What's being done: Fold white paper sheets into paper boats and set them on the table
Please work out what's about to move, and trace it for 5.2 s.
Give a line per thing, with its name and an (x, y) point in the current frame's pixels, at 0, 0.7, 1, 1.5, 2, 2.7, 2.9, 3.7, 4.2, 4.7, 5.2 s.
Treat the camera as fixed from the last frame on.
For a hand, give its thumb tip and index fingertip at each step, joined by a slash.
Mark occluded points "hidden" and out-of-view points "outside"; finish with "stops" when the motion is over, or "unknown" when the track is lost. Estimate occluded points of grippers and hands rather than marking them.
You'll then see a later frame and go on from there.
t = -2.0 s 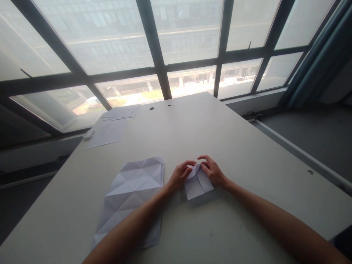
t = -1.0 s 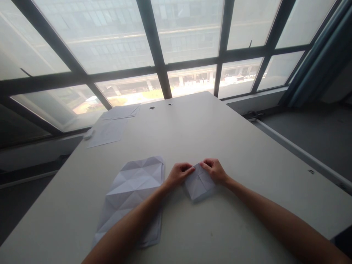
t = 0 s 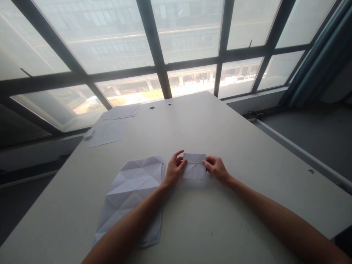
small folded white paper: (194, 166) (198, 167) (197, 166) (196, 167) (197, 166) (196, 164) (197, 162) (198, 163) (198, 162) (200, 171) (199, 170)
left hand: (187, 159)/(184, 151) (196, 174)/(199, 163) (194, 173)/(195, 161) (192, 172)/(195, 161) (198, 176)/(196, 160) (190, 167)/(194, 164) (194, 170)/(197, 162) (195, 175)/(200, 167) (195, 171)/(199, 166) (192, 166)/(196, 161) (190, 168)/(198, 163)
right hand: (202, 161)/(205, 167) (205, 164)/(200, 158) (199, 175)/(198, 158) (197, 179)/(196, 161) (203, 170)/(199, 159) (203, 170)/(200, 170) (204, 171)/(200, 170) (205, 169)/(201, 168) (204, 166)/(202, 167) (206, 163)/(202, 163) (205, 162)/(203, 159)

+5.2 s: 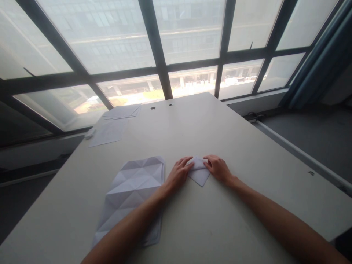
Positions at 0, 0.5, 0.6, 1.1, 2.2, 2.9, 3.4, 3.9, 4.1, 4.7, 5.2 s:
left hand: (190, 169)/(198, 164) (197, 177)/(199, 162) (195, 173)/(198, 162) (189, 166)/(193, 162) (199, 181)/(197, 164) (199, 180)/(198, 162) (181, 164)/(182, 155) (191, 171)/(194, 162) (189, 167)/(192, 160) (185, 164)/(186, 167) (187, 168)/(186, 171)
right hand: (205, 162)/(203, 160) (203, 165)/(203, 162) (203, 165)/(203, 161) (204, 164)/(201, 160) (204, 168)/(208, 156) (196, 176)/(194, 161) (198, 174)/(197, 160) (200, 173)/(198, 159) (200, 172)/(198, 158) (201, 172)/(197, 160) (202, 171)/(196, 161)

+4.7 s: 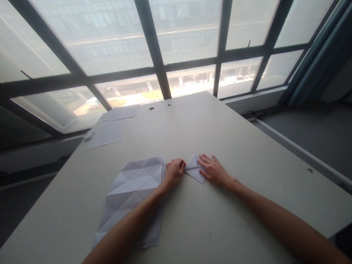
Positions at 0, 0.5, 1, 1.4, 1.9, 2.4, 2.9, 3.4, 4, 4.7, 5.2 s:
left hand: (185, 164)/(186, 167) (187, 168)/(186, 170) (188, 166)/(187, 168) (189, 168)/(188, 169) (189, 166)/(189, 168) (191, 170)/(194, 168) (190, 169)/(190, 163) (190, 169)/(190, 161) (191, 168)/(192, 162) (186, 161)/(187, 161) (187, 162)/(188, 164)

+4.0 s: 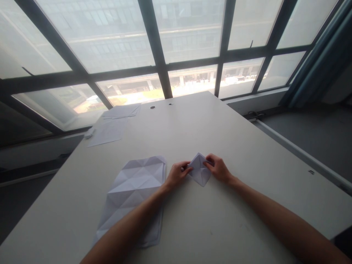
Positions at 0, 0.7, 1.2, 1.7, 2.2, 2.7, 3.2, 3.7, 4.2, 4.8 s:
small folded white paper: (199, 169) (200, 166) (201, 166) (198, 166) (198, 166) (197, 169) (199, 175) (199, 173) (199, 172) (193, 165)
left hand: (192, 168)/(193, 162) (187, 161)/(187, 161) (188, 162)/(188, 163) (190, 163)/(190, 157) (188, 161)/(190, 157) (189, 162)/(190, 159) (195, 170)/(196, 169) (189, 161)/(194, 168) (193, 168)/(193, 172) (187, 161)/(189, 165)
right hand: (204, 162)/(206, 163) (207, 159)/(210, 159) (207, 159)/(211, 159) (206, 161)/(210, 161) (206, 160)/(209, 160) (201, 162)/(200, 160) (201, 163)/(202, 169) (202, 161)/(202, 166) (202, 161)/(202, 166) (210, 154)/(201, 163)

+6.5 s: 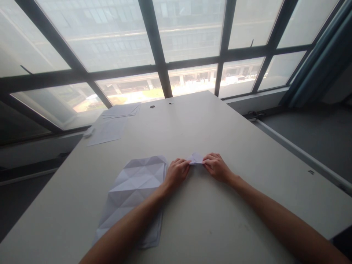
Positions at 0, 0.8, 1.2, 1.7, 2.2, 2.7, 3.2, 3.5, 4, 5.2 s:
left hand: (189, 166)/(194, 163) (193, 170)/(197, 162) (192, 170)/(198, 161) (192, 171)/(197, 161) (198, 177)/(197, 160) (183, 167)/(184, 155) (194, 171)/(199, 161) (193, 170)/(198, 162) (188, 167)/(194, 161) (188, 160)/(189, 165)
right hand: (205, 164)/(202, 166) (205, 162)/(203, 163) (201, 167)/(196, 163) (203, 165)/(198, 163) (197, 175)/(198, 159) (201, 171)/(205, 157) (201, 170)/(201, 157) (205, 165)/(207, 154) (211, 156)/(207, 150) (206, 158)/(206, 165)

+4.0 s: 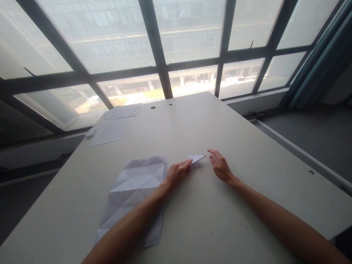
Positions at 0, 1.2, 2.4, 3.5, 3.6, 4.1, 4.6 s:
small folded white paper: (195, 159) (198, 164) (197, 164) (192, 168) (191, 170) (191, 172) (185, 167)
left hand: (188, 167)/(194, 162) (188, 161)/(189, 165) (185, 159)/(190, 159) (193, 166)/(193, 167) (194, 167)/(194, 168) (194, 167)/(195, 170) (180, 156)/(182, 157)
right hand: (211, 156)/(206, 150) (206, 158)/(206, 165) (204, 161)/(205, 168) (200, 166)/(200, 168) (198, 169)/(198, 172) (196, 172)/(196, 177) (197, 170)/(200, 176)

